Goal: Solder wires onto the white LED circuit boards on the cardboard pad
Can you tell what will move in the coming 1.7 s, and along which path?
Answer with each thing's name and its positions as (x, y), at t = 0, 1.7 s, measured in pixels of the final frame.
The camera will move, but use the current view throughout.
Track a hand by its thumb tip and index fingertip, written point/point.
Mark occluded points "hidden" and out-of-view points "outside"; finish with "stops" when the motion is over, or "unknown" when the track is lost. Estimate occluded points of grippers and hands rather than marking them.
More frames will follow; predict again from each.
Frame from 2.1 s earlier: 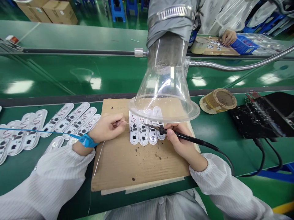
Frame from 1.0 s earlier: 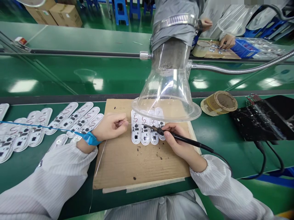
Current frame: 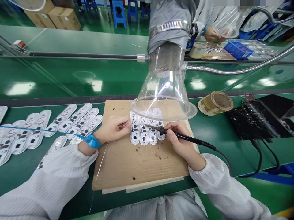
black soldering iron: (176, 134) outside
right hand: (166, 130)/(164, 129) outside

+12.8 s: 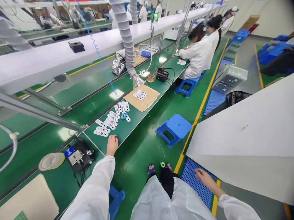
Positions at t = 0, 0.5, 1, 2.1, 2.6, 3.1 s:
left hand: (121, 137)/(118, 135) (120, 131)/(120, 128) (121, 132)/(121, 129) (125, 123)/(124, 124) (125, 121)/(123, 122) (136, 112)/(136, 114)

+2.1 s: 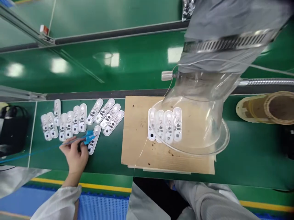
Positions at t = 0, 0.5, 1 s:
left hand: (84, 144)/(84, 141) (82, 142)/(80, 141) (72, 183)/(70, 184)

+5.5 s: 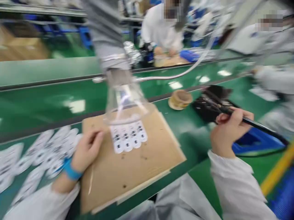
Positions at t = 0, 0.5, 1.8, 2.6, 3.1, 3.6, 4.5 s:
black soldering iron: (234, 114) (144, 122) (142, 131) (139, 132) stops
thin solder wire: (96, 147) (94, 142) (96, 143) (96, 142) stops
left hand: (110, 130)/(109, 130) (93, 142)/(89, 148) (96, 142)/(92, 150) (97, 141)/(92, 150) (94, 141)/(91, 149) stops
right hand: (239, 101)/(222, 107) (138, 115)/(142, 120) (134, 130)/(133, 129) (128, 132)/(128, 131) (131, 132)/(130, 130) (131, 131)/(132, 129) (129, 129)/(135, 133)

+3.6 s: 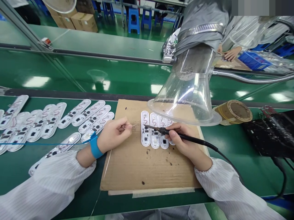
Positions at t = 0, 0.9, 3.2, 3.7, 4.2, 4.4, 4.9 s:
black soldering iron: (176, 134) (174, 133) outside stops
thin solder wire: (129, 126) (129, 126) (109, 142) hidden hidden hidden hidden
panel of four white LED circuit boards: (158, 130) (158, 130) (158, 130) (180, 109) (190, 50) stops
brown cardboard pad: (154, 147) (154, 147) (161, 151) (171, 124) (172, 144) (173, 151) (170, 159)
left hand: (129, 126)/(124, 134) (130, 126)/(124, 132) (109, 141)/(112, 140) (122, 106)/(127, 112) (115, 135)/(117, 145) (103, 134)/(103, 136) (105, 125)/(89, 108)
right hand: (168, 131)/(166, 129) (166, 128)/(169, 135) (201, 154)/(195, 146) (215, 127)/(203, 118) (213, 140)/(202, 130) (216, 155)/(207, 141) (197, 153)/(191, 146)

